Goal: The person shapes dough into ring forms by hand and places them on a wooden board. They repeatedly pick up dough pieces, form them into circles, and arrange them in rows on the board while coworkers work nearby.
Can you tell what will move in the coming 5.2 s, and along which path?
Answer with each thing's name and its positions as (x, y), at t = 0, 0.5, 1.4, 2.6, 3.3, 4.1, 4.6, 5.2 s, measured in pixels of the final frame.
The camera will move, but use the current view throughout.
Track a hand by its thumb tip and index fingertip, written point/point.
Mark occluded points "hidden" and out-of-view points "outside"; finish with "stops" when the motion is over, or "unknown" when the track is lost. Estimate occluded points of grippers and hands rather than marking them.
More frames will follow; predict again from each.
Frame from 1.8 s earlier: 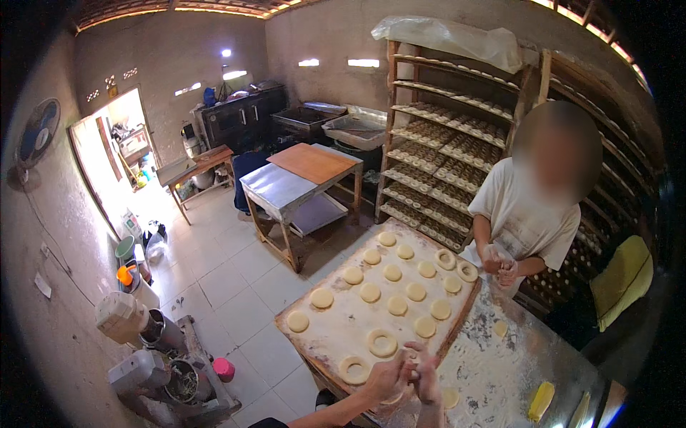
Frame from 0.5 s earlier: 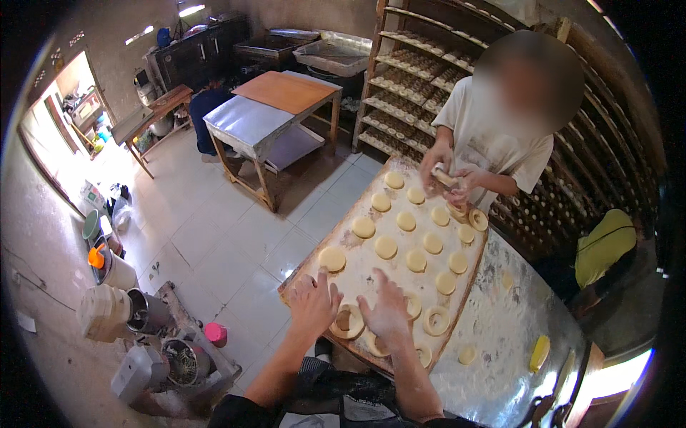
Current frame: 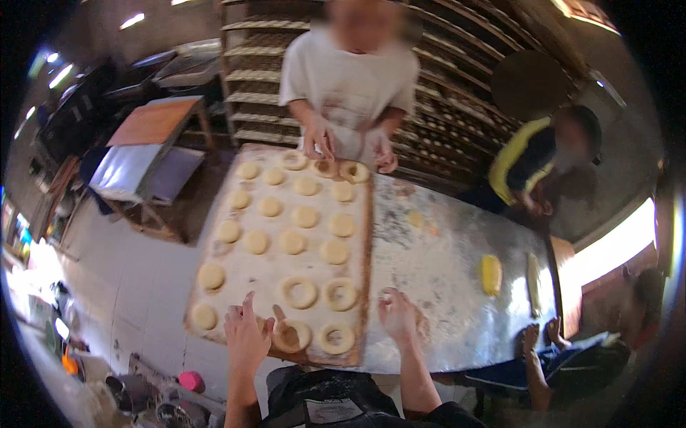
dough piece: (386, 301) (407, 315) (392, 312) (273, 289) (254, 288) stops
dough piece: (204, 317) (204, 317) (204, 317) (204, 317) (198, 316) (404, 301) stops
dough piece: (211, 276) (211, 276) (211, 276) (211, 276) (211, 276) (428, 298) (424, 302) (344, 299)
left hand: (269, 322)/(250, 298) (403, 319)/(392, 313) (375, 308)/(369, 299) (254, 272)/(256, 274) (224, 298)/(207, 285) (397, 303)/(398, 289) (424, 309)/(417, 301) (347, 304)/(337, 288)
right hand: (375, 304)/(386, 290) (407, 320)/(415, 309) (420, 282)/(380, 281) (284, 261)/(277, 254) (233, 276)/(238, 258) (427, 299)/(434, 290) (421, 306)/(427, 291) (360, 297)/(347, 281)

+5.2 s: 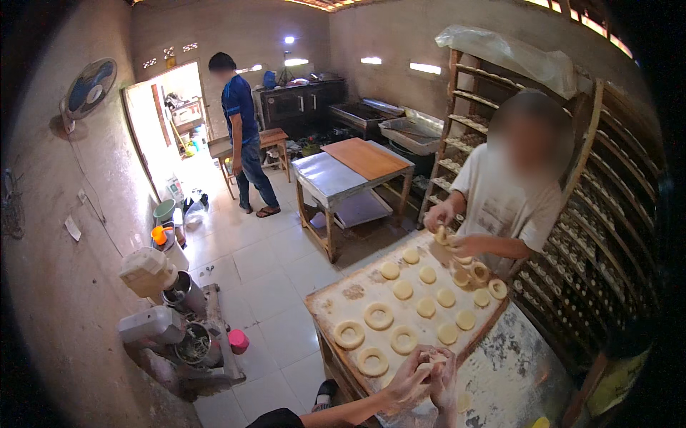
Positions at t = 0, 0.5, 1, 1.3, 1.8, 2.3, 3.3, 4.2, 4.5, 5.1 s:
dough piece: (462, 403) (462, 403) (462, 403) (462, 403) (462, 403) (458, 404) (455, 390) (387, 302) (373, 293) (357, 290)
dough piece: (433, 360) (374, 323) (353, 302) (346, 291) (330, 305) stops
left hand: (430, 366)/(433, 352) (370, 319)/(369, 316) (345, 294)/(346, 294) (342, 283)/(340, 281) (327, 313)/(322, 285) (367, 327)/(370, 317) (445, 393)/(459, 374) (380, 300)/(382, 294) (375, 290)/(377, 287) (364, 277)/(357, 263)
right hand: (444, 366)/(443, 353) (387, 308)/(376, 305) (374, 292)/(356, 296) (354, 277)/(352, 284) (335, 308)/(351, 283) (462, 407)/(475, 405) (487, 391)/(477, 372) (388, 304)/(388, 297) (378, 288)/(384, 284) (375, 278)/(403, 271)

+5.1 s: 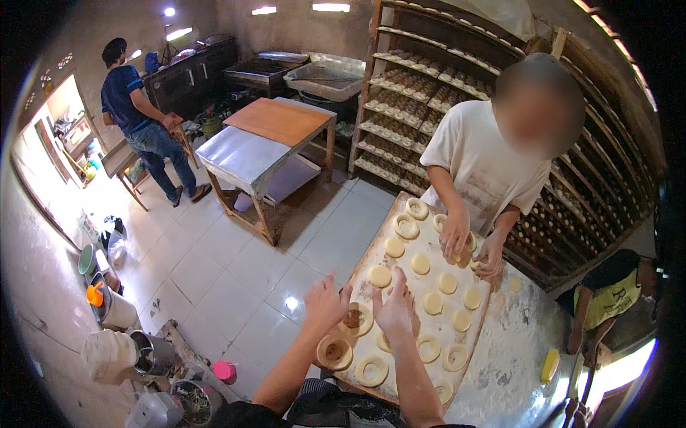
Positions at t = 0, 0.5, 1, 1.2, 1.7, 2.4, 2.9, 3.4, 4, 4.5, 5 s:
dough piece: (379, 276) (380, 276) (469, 324) (487, 363) stops
dough piece: (403, 294) (402, 293) (484, 356) (495, 370) (512, 370) (486, 341) (419, 311) (397, 282) (374, 283) stops
dough piece: (432, 303) (432, 303) (432, 303) (432, 303) (432, 303) (432, 303) (432, 303) (432, 303) (432, 303) (428, 305) (497, 347)
dough piece: (461, 320) (461, 320) (461, 320) (461, 320) (461, 320) (461, 320) (461, 320) (461, 320) (461, 320) (458, 321) (511, 360)
left hand: (350, 293)/(334, 277) (375, 282)/(367, 267) (460, 332)/(464, 323) (483, 358)/(489, 350) (508, 378)/(508, 366) (479, 345)/(474, 331) (409, 297)/(407, 290) (388, 271)/(387, 268) (368, 287)/(358, 257) (424, 301)/(424, 286) (490, 342)/(498, 332)
right hand: (369, 294)/(395, 272) (408, 296)/(419, 288) (481, 357)/(490, 346) (498, 370)/(509, 361) (505, 364)/(520, 351) (511, 340)/(486, 321) (444, 297)/(419, 286) (412, 268)/(398, 260) (375, 284)/(398, 261) (448, 317)/(457, 309) (504, 357)/(514, 350)

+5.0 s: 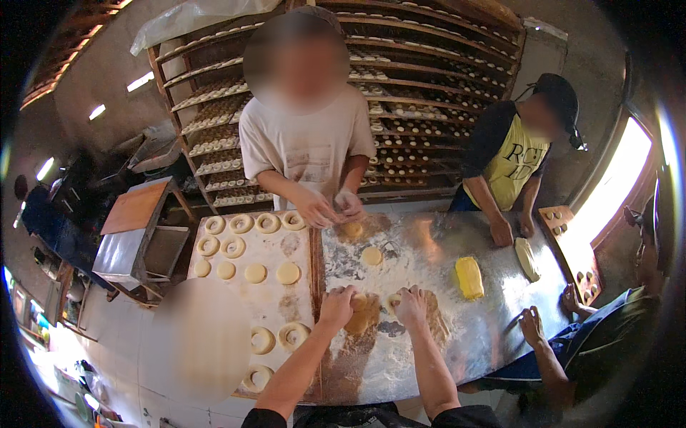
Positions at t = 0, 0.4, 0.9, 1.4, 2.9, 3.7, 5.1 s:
dough piece: (360, 323) (360, 323) (360, 323) (360, 323) (360, 323) (366, 324) (283, 311)
dough piece: (396, 304) (382, 307) (338, 314) (276, 327) (229, 306) stops
left hand: (351, 301)/(353, 287) (379, 317)/(370, 309) (338, 312)/(322, 294) (264, 315)/(270, 313) (221, 302)/(216, 281) (363, 331)/(358, 325) (277, 311)/(277, 308)
right hand: (395, 303)/(402, 290) (385, 312)/(392, 297) (368, 295)/(343, 287) (289, 307)/(285, 295) (234, 302)/(245, 277) (369, 333)/(379, 314) (303, 302)/(281, 293)

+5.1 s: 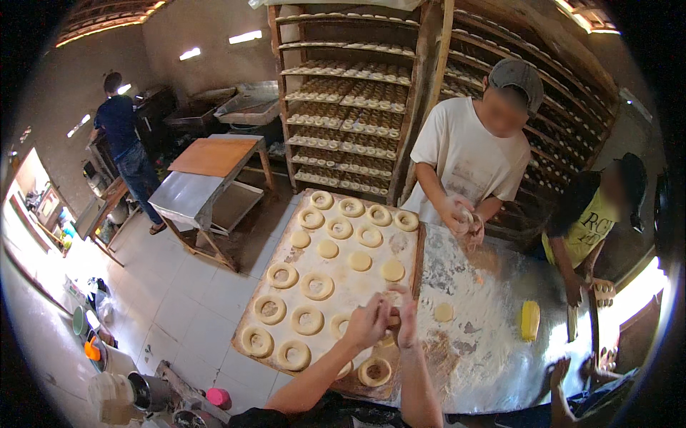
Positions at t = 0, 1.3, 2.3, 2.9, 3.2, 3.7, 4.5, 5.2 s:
dough piece: (392, 306) (356, 294) stops
dough piece: (443, 311) (443, 314) (468, 333) (454, 339) (438, 321) (415, 306) (393, 301) (393, 301)
left hand: (388, 305)/(386, 302) (369, 297)/(370, 277) (467, 341)/(462, 333) (448, 336)/(445, 318) (437, 324)/(433, 314) (409, 298)/(405, 298) (393, 281)/(389, 258) (305, 242)/(299, 238)
right hand: (424, 303)/(397, 288) (438, 316)/(451, 306) (470, 333)/(478, 311) (472, 323)/(457, 317) (474, 318)/(446, 309) (439, 295)/(418, 286) (406, 287)/(430, 273) (323, 248)/(333, 243)

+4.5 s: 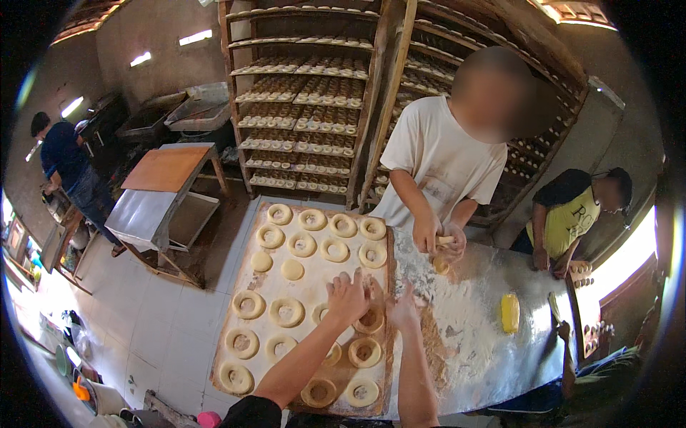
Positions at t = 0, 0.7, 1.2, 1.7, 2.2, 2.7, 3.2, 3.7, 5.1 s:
dough piece: (262, 261) (254, 260) (424, 326) hidden hidden hidden (430, 331) (430, 331) (418, 339)
dough piece: (293, 270) (294, 265) (451, 325) (466, 332) (474, 343) (436, 344) (331, 301) (290, 275) (303, 281)
left hand: (366, 295)/(358, 272) (267, 262)/(260, 258) (420, 327)/(424, 317) (454, 339)/(450, 330) (451, 340)/(452, 325) (405, 327)/(401, 321) (322, 285)/(320, 284) (287, 249)/(274, 246) (413, 340)/(404, 338)
right hand: (380, 300)/(404, 280) (287, 268)/(297, 260) (449, 326)/(452, 315) (454, 337)/(461, 323) (473, 328)/(460, 318) (439, 314)/(411, 312) (347, 274)/(326, 272) (304, 251)/(322, 240) (407, 336)/(411, 322)

